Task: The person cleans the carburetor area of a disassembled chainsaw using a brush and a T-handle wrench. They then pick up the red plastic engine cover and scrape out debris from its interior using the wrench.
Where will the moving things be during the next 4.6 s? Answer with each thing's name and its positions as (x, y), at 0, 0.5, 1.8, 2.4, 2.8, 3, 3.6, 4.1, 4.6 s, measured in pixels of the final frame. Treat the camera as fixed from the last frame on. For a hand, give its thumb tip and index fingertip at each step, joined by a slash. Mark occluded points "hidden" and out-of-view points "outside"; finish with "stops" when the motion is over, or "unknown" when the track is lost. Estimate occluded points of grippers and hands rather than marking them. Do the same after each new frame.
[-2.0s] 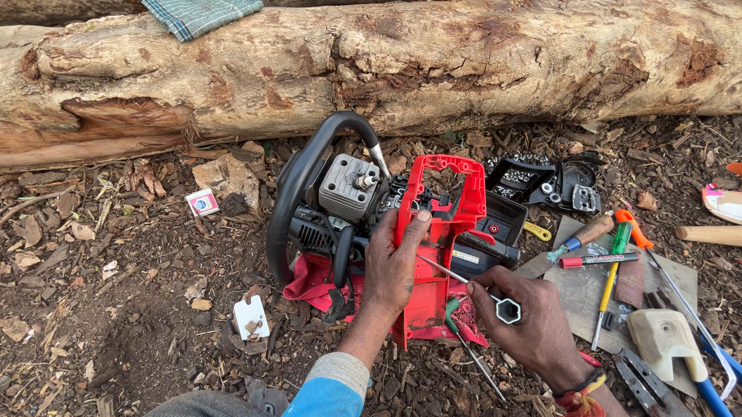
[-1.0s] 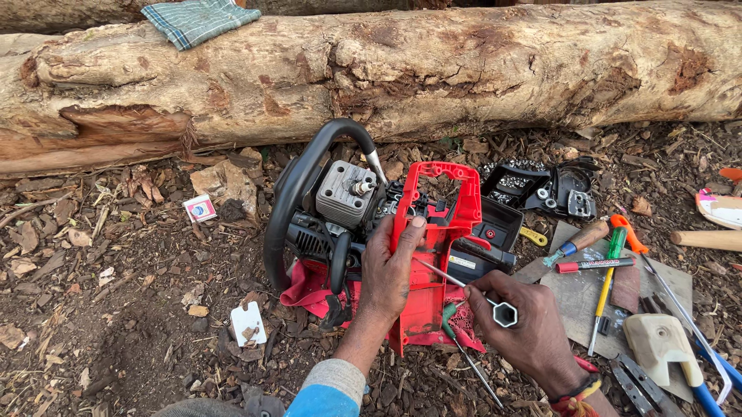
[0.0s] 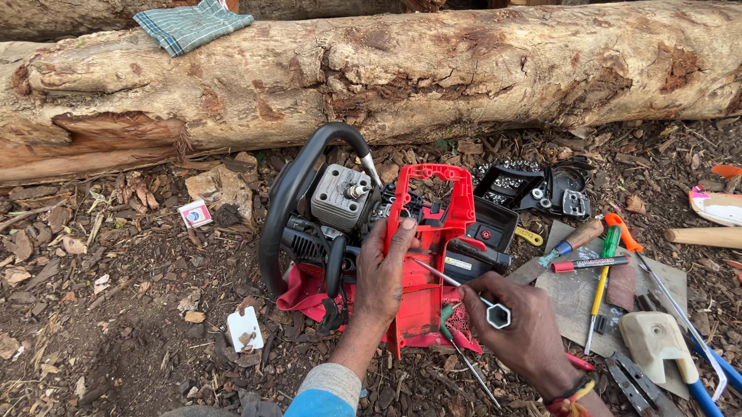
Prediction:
red plastic engine cover: (427, 257) (408, 246) (415, 251) (412, 252) (409, 252) stops
metal T-handle socket wrench: (465, 290) (447, 305) (444, 307) (445, 306) (438, 305) (444, 307) (437, 307) (444, 311) (436, 308)
left hand: (406, 223)/(414, 232) (356, 225)/(385, 223) (371, 234)/(394, 228) (369, 236)/(392, 229) (366, 235)/(391, 230) (362, 233)/(388, 229) stops
right hand: (462, 297)/(466, 295) (448, 309)/(449, 306) (449, 319)/(450, 306) (449, 321)/(451, 306) (440, 323)/(443, 303) (447, 325)/(446, 305) stops

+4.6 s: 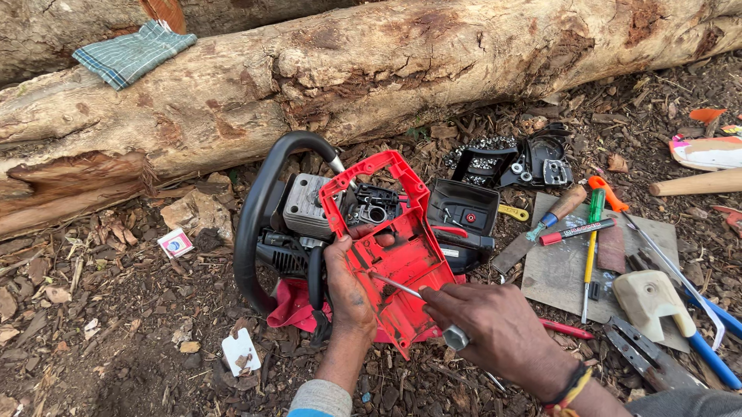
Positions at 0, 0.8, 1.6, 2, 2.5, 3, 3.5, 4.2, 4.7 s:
red plastic engine cover: (388, 247) (391, 248) (387, 246) (386, 246) (385, 245) (384, 245) (384, 240) (397, 227) (396, 234)
metal T-handle socket wrench: (425, 300) (427, 301) (431, 299) (420, 305) (425, 301) (437, 298) (445, 289) (455, 275) (456, 281)
left hand: (340, 238)/(368, 230) (346, 240)/(371, 231) (326, 243)/(360, 229) (321, 244)/(359, 228) (320, 246)/(359, 225) (318, 250)/(356, 228) (338, 235)/(362, 228) (343, 240)/(366, 237) (342, 247)/(360, 246)
right hand: (435, 319)/(431, 297) (433, 320)/(430, 298) (433, 314)/(430, 295) (429, 320)/(427, 301) (425, 310)/(428, 296) (434, 294)/(433, 300) (444, 283)/(436, 288) (457, 271)/(452, 278) (457, 273)/(449, 286)

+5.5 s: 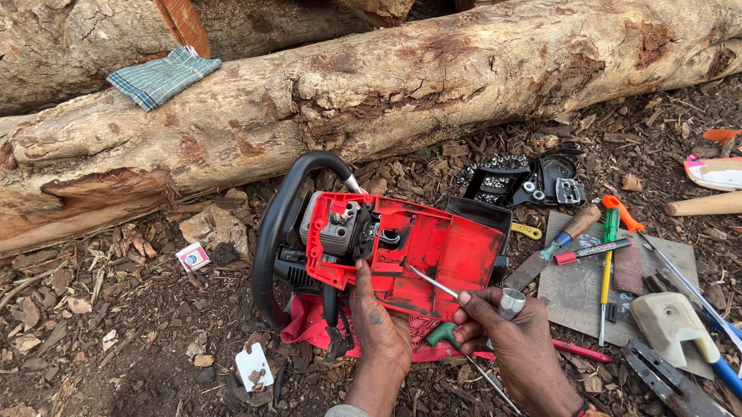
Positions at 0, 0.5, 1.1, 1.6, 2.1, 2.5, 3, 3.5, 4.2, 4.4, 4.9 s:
metal T-handle socket wrench: (467, 301) (466, 303) (466, 305) (469, 304) (467, 309) (474, 300) (469, 302) (458, 313) (452, 312) (454, 309) (459, 314)
left hand: (354, 266)/(372, 264) (356, 266)/(372, 263) (355, 267)/(374, 256) (357, 266)/(372, 256) (358, 265)/(371, 257) (358, 264)/(376, 255) (357, 262)/(377, 252) (362, 258)/(382, 251) (343, 252)/(377, 243) stops
right hand: (468, 297)/(460, 307) (472, 300)/(464, 305) (470, 301)/(457, 297) (475, 298)/(462, 294) (476, 303)/(460, 297) (483, 297)/(468, 291) (478, 297)/(462, 294) (455, 317)/(450, 313) (454, 324)/(449, 305) (454, 317)/(455, 307) (460, 323)/(455, 308)

